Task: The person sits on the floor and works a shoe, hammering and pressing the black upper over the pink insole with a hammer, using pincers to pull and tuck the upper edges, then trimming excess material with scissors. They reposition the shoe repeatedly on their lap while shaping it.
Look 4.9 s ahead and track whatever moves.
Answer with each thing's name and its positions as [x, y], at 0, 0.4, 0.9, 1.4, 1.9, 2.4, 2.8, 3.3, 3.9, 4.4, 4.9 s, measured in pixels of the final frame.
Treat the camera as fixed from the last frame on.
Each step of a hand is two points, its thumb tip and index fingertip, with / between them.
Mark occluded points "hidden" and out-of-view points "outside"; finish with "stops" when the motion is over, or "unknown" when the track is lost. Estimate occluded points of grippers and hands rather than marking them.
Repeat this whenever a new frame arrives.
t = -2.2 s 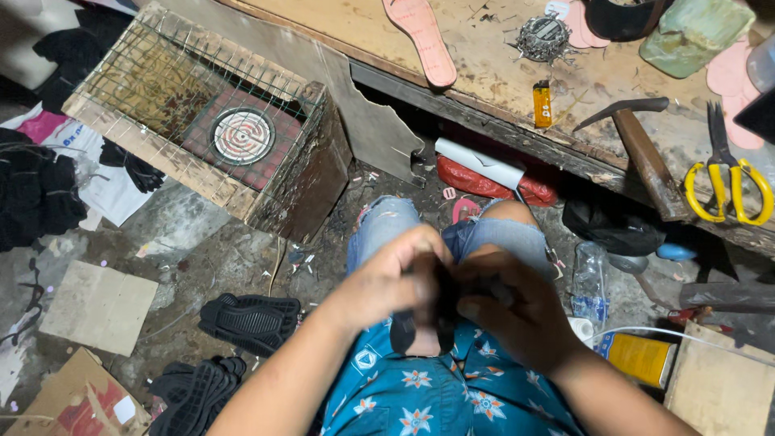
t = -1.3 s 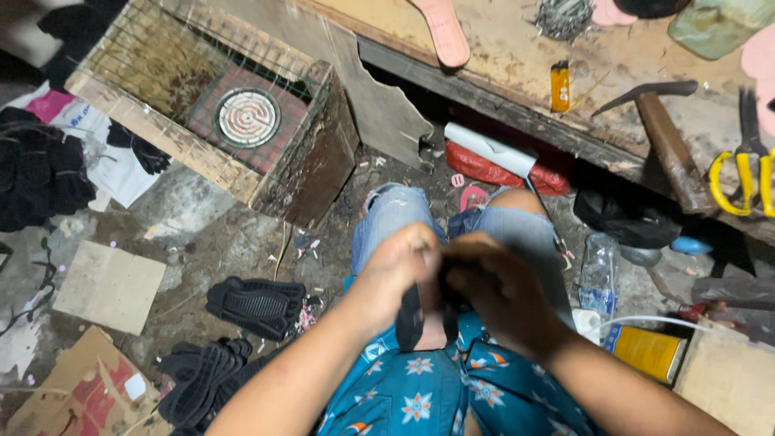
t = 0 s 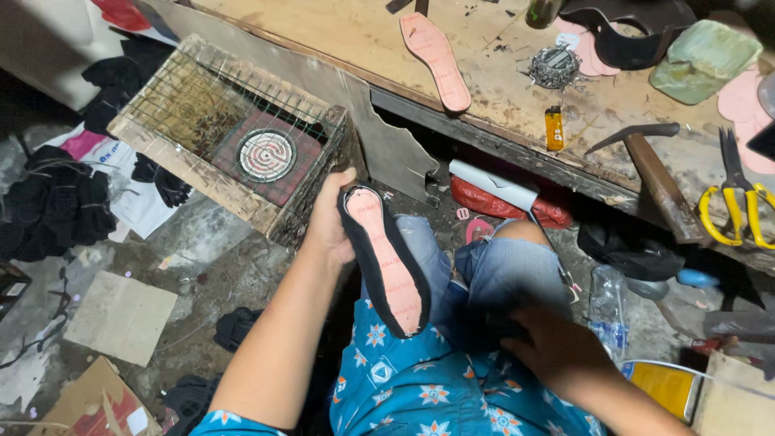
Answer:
black shoe with pink insole on a last: [383, 260] [387, 245] [386, 248] [388, 255] [397, 260] [402, 258] [398, 265] [375, 328] [391, 334] [399, 337] [391, 342]
metal pincers: [506, 329] [429, 299] [413, 294] [416, 299] [422, 276] [511, 139] [464, 153] [421, 231] [433, 222] [429, 237] [443, 219]
left hand: [349, 169]/[370, 190] [363, 172]/[372, 180] [380, 191]/[388, 203] [381, 200]/[391, 208] [390, 183]/[403, 192] [365, 187]/[386, 171] [402, 220]/[391, 171] [411, 263]/[428, 241] [426, 275]/[433, 249] [428, 270]/[430, 249] [426, 289]/[433, 255]
right hand: [505, 345]/[510, 316] [436, 339]/[416, 297] [432, 310]/[379, 309] [428, 309]/[405, 311] [423, 297]/[421, 308] [485, 125]/[478, 131] [433, 181]/[448, 148] [408, 243]/[415, 214] [430, 232]/[431, 200] [422, 252]/[428, 225] [437, 228]/[437, 205]

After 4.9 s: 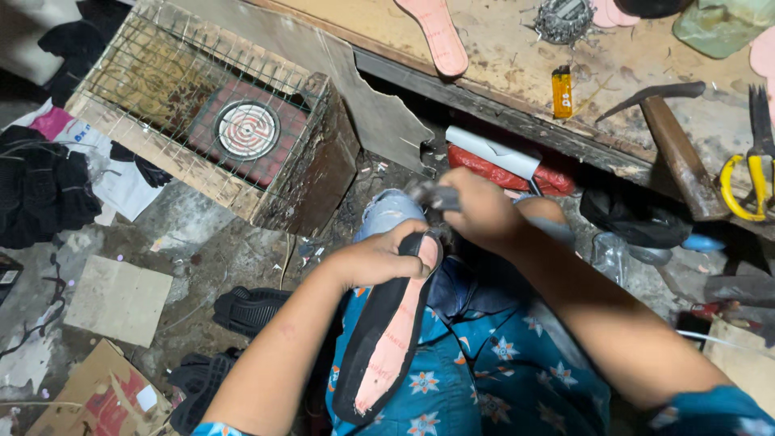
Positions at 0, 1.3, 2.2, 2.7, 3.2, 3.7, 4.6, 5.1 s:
black shoe with pink insole on a last: [387, 325] [384, 323] [360, 308] [360, 298] [360, 287] [359, 300] [387, 322] [371, 314]
metal pincers: [438, 197] [441, 224] [443, 216] [443, 217] [432, 219] [492, 197] [472, 222] [473, 209]
left hand: [422, 270]/[429, 234] [419, 263]/[428, 229] [407, 260]/[429, 243] [412, 247]/[436, 221] [420, 243]/[431, 244] [404, 247]/[424, 225] [419, 261]/[429, 232] [414, 257]/[433, 242]
right hand: [432, 208]/[432, 183] [427, 244]/[435, 218] [426, 236]/[435, 211] [432, 233]/[437, 208] [427, 230]/[433, 203] [475, 195]/[460, 176] [451, 223]/[452, 221] [454, 202]/[447, 206]

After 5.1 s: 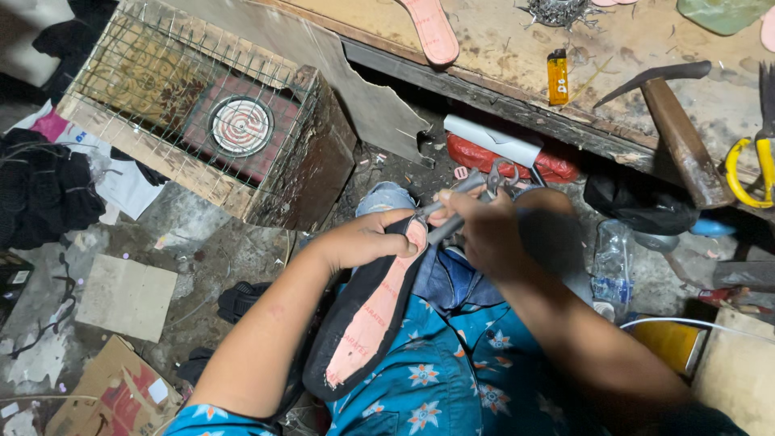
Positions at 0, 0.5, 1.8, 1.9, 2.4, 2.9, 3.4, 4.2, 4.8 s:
black shoe with pink insole on a last: [368, 309] [345, 295] [362, 300] [361, 297] [372, 299] [366, 270] [363, 237] [197, 194] [221, 174]
metal pincers: [470, 201] [471, 210] [446, 239] [443, 238] [452, 223] [548, 210] [554, 238] [517, 203] [507, 227]
left hand: [410, 251]/[431, 235] [394, 241]/[416, 218] [403, 238]/[417, 209] [402, 234]/[418, 206] [398, 240]/[404, 199] [361, 225]/[360, 173] [370, 258]/[327, 175] [255, 221]/[170, 225] [247, 210]/[193, 183]
right hand: [450, 195]/[443, 198] [478, 203]/[461, 190] [439, 232]/[439, 213] [436, 228]/[435, 219] [435, 192]/[440, 197] [541, 220]/[536, 195] [535, 246]/[535, 226] [496, 219]/[507, 204] [493, 239]/[506, 216]

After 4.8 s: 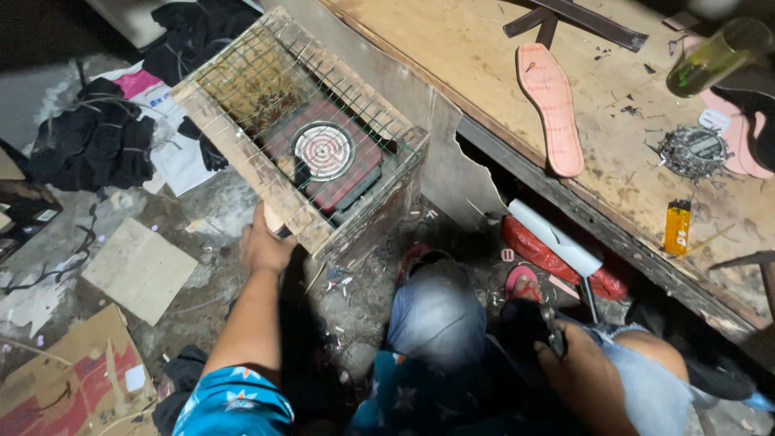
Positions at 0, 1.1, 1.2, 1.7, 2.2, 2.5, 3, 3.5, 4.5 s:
black shoe with pink insole on a last: [288, 191] [299, 166] [300, 164] [257, 219] [366, 269] [468, 284] [423, 290] [451, 313] [442, 307]
metal pincers: [555, 335] [550, 350] [550, 351] [550, 338] [495, 302] [514, 302] [489, 314] [499, 370] [467, 333]
left hand: [300, 233]/[260, 192] [290, 192]/[269, 185] [288, 189]/[267, 187] [294, 220]/[251, 201] [386, 341]/[360, 262] [461, 357]/[451, 253] [398, 221]/[422, 230] [453, 260]/[463, 271] [430, 255]/[440, 260]
right hand: [537, 343]/[555, 322] [537, 357]/[560, 337] [538, 357]/[561, 338] [537, 344]/[547, 321] [466, 317]/[462, 310] [479, 312]/[480, 289] [469, 342]/[467, 300] [499, 408]/[479, 340] [487, 366]/[496, 354]

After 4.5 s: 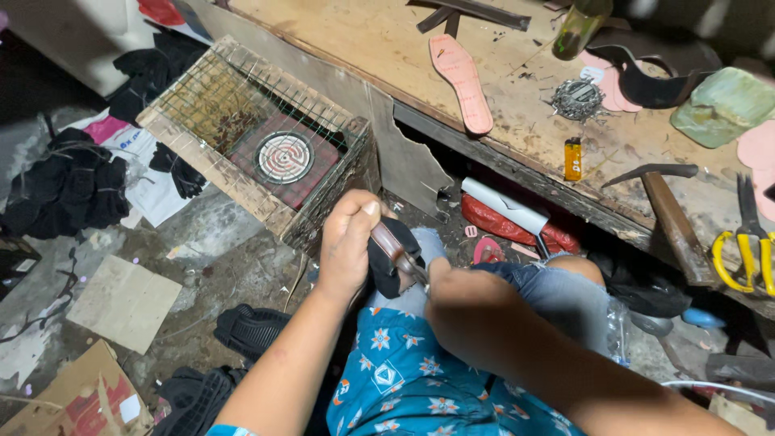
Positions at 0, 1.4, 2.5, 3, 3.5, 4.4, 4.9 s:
black shoe with pink insole on a last: [391, 254] [380, 264] [368, 262] [359, 260] [356, 262] [357, 270] [354, 270]
metal pincers: [419, 276] [402, 276] [379, 278] [370, 281] [367, 283] [355, 291] [351, 292]
left hand: [373, 210]/[385, 216] [368, 265]/[380, 230] [356, 260]/[362, 242] [348, 255]/[351, 241] [339, 265]/[343, 247] [332, 272]/[333, 251] [327, 274]/[326, 249]
right hand: [439, 301]/[445, 289] [415, 295]/[418, 280] [392, 295]/[398, 280] [388, 286]/[391, 281] [364, 311]/[376, 293] [350, 307]/[367, 292] [343, 315]/[352, 298]

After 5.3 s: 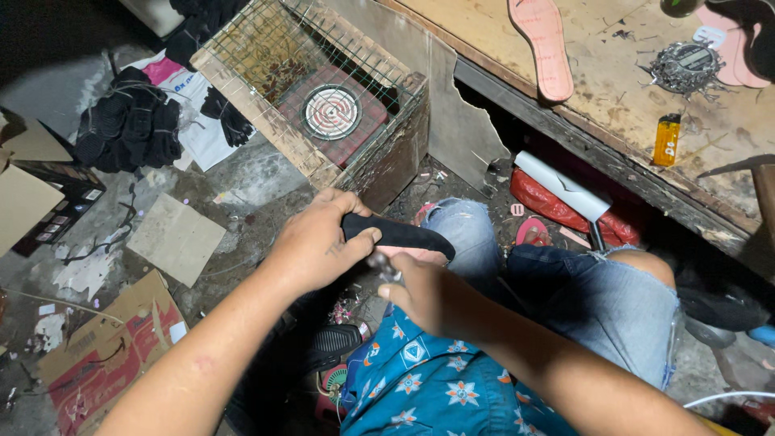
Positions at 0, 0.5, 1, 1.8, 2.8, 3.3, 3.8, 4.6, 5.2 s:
black shoe with pink insole on a last: [397, 239] [397, 236] [469, 208] [563, 257] [560, 259] [563, 258] [560, 262] [544, 270] [544, 272]
metal pincers: [386, 269] [403, 264] [517, 233] [585, 278] [594, 275] [590, 276] [574, 286] stops
left hand: [372, 239]/[362, 220] [372, 251]/[363, 215] [482, 219]/[482, 125] [575, 264]/[608, 235] [581, 275]/[607, 249] [584, 277]/[609, 253] [589, 280]/[606, 256] [572, 279]/[591, 250] [582, 277]/[600, 258]
right hand: [383, 296]/[392, 280] [400, 288]/[408, 266] [493, 244]/[501, 219] [582, 295]/[596, 288] [580, 299]/[589, 292] [585, 300]/[587, 299] [576, 295]/[582, 300] [568, 305]/[581, 293] [566, 306]/[587, 302]

